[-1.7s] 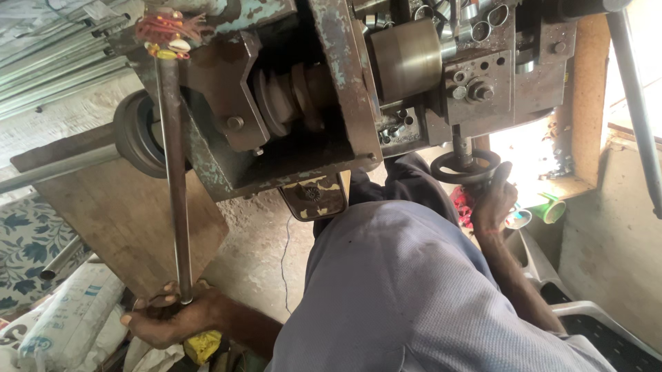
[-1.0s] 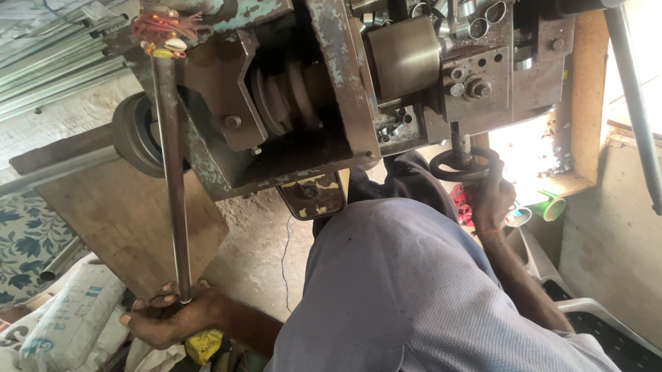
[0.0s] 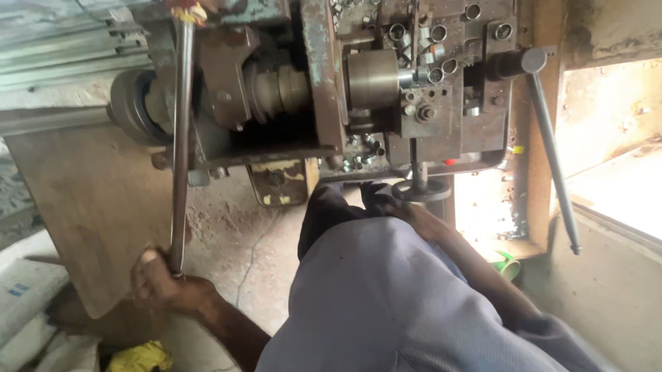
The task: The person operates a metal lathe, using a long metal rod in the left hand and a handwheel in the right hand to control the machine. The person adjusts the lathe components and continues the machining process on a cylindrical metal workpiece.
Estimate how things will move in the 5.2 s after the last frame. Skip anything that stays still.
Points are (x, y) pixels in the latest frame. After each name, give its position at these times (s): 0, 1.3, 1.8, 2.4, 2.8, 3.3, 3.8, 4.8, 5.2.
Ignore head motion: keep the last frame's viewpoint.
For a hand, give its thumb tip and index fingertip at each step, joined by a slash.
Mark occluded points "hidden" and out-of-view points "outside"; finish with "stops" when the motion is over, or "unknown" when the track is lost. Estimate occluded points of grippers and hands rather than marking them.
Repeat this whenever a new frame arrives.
long metal lever rod: (181, 145) (193, 151) (216, 161) (224, 162) (225, 166) (227, 163) (222, 158) stops
black handwheel: (421, 191) (433, 182) stops
bunch of cut metal rings: (434, 58) (434, 58) (434, 58) (443, 29) (440, 38) (434, 35) (436, 48) hidden hidden
left hand: (147, 255)/(155, 250) (224, 247)/(200, 225) (249, 247)/(226, 231) (257, 247)/(233, 232) (258, 247)/(232, 232) (260, 246)/(235, 233) (257, 247)/(235, 232) stops
right hand: (392, 210)/(390, 200) (447, 88)/(450, 81) (447, 52)/(457, 10) (432, 39)/(432, 3) (425, 47)/(427, 13) (432, 32)/(425, 24) (434, 34)/(421, 28) (417, 34)/(403, 23) (431, 32)/(417, 26)

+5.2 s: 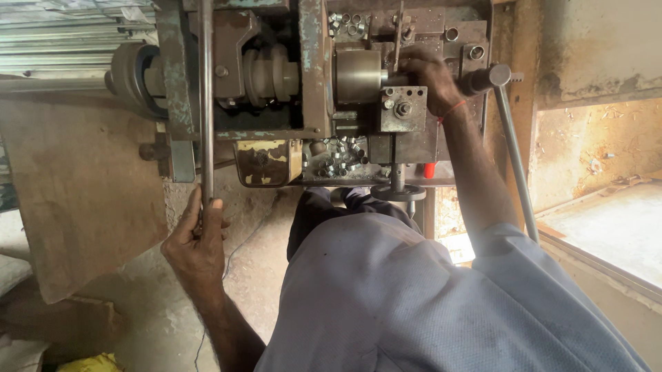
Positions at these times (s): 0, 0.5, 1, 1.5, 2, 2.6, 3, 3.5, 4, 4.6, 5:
long metal lever rod: (207, 112) (204, 108) (202, 112) (201, 106) (178, 111) (163, 114) (159, 120) (143, 120) (140, 117) stops
black handwheel: (398, 192) (398, 192) (398, 192) (398, 192) (398, 192) (398, 185) (403, 179) (399, 168) (398, 172) (395, 163) (394, 153)
left hand: (219, 204)/(197, 186) (216, 203)/(200, 188) (216, 203)/(204, 188) (214, 204)/(201, 194) (131, 230)/(150, 236) (57, 252)/(80, 233) (109, 229)/(72, 236) (82, 218)/(50, 220) (62, 203)/(64, 202) (26, 208)/(60, 213) (29, 201)/(59, 205)
right hand: (406, 63)/(396, 56) (477, 5)/(482, 2) (424, 24)/(446, 20) (443, 101)/(452, 88) (418, 235)/(420, 230) (399, 199)/(399, 190) (364, 193)/(363, 198) (366, 199)/(362, 204) (366, 201)/(366, 203) (380, 200)/(375, 197) (421, 187)/(395, 191)

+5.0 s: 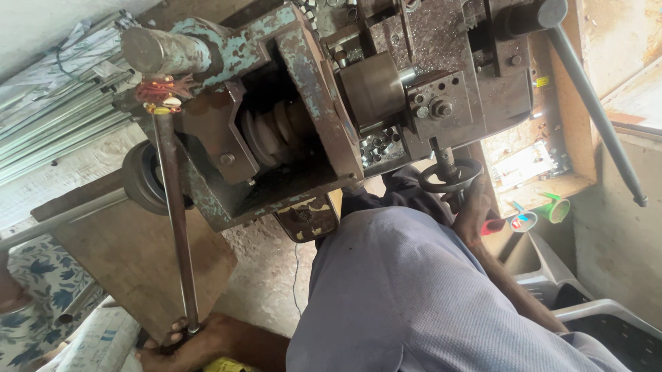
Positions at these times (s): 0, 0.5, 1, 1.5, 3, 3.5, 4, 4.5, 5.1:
left hand: (136, 352)/(159, 341) (137, 353)/(159, 341) (134, 353)/(165, 346) (148, 359)/(172, 347) (137, 355)/(163, 343) (138, 358)/(164, 346) (134, 363)/(156, 348) (134, 359)/(162, 347) (139, 358)/(161, 343)
right hand: (483, 177)/(452, 185) (502, 172)/(466, 189) (421, 185)/(423, 186) (435, 187)/(433, 180) (477, 174)/(461, 192) (454, 195)/(446, 188) (428, 186)/(430, 183) (430, 193)/(427, 193) (464, 181)/(457, 193)

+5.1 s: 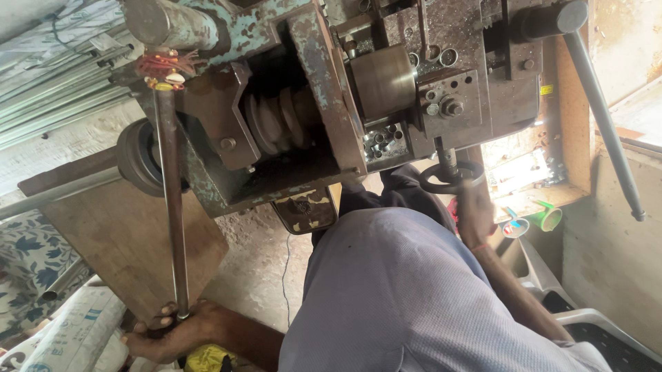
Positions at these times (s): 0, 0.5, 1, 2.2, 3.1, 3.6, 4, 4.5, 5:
right hand: (466, 182)/(457, 194) (441, 204)/(433, 200) (420, 196)/(421, 185) (426, 189)/(424, 182) (436, 201)/(434, 187) (456, 182)/(445, 189) (496, 171)/(464, 189) (468, 175)/(462, 176) (454, 189)/(442, 174)

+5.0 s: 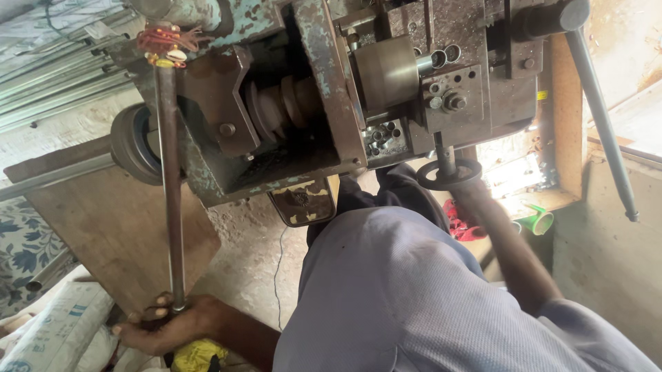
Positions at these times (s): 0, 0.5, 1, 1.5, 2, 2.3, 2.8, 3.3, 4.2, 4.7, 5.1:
right hand: (451, 189)/(440, 174) (429, 186)/(426, 181) (489, 167)/(461, 164) (458, 176)/(454, 175) (442, 184)/(442, 173) (461, 192)/(459, 180) (484, 175)/(456, 176) (492, 167)/(465, 178) (438, 194)/(442, 173) (460, 174)/(454, 169) (467, 177)/(448, 185)

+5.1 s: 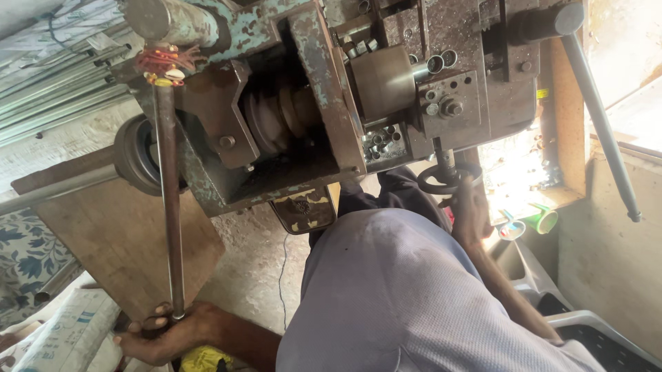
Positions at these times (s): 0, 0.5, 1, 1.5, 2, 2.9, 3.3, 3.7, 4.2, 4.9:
right hand: (468, 179)/(450, 187) (484, 176)/(467, 192) (463, 187)/(455, 182) (434, 183)/(434, 179) (425, 192)/(427, 189) (428, 191)/(425, 196) (431, 202)/(433, 203) (421, 190)/(421, 189) (435, 184)/(431, 186) (456, 189)/(461, 186)

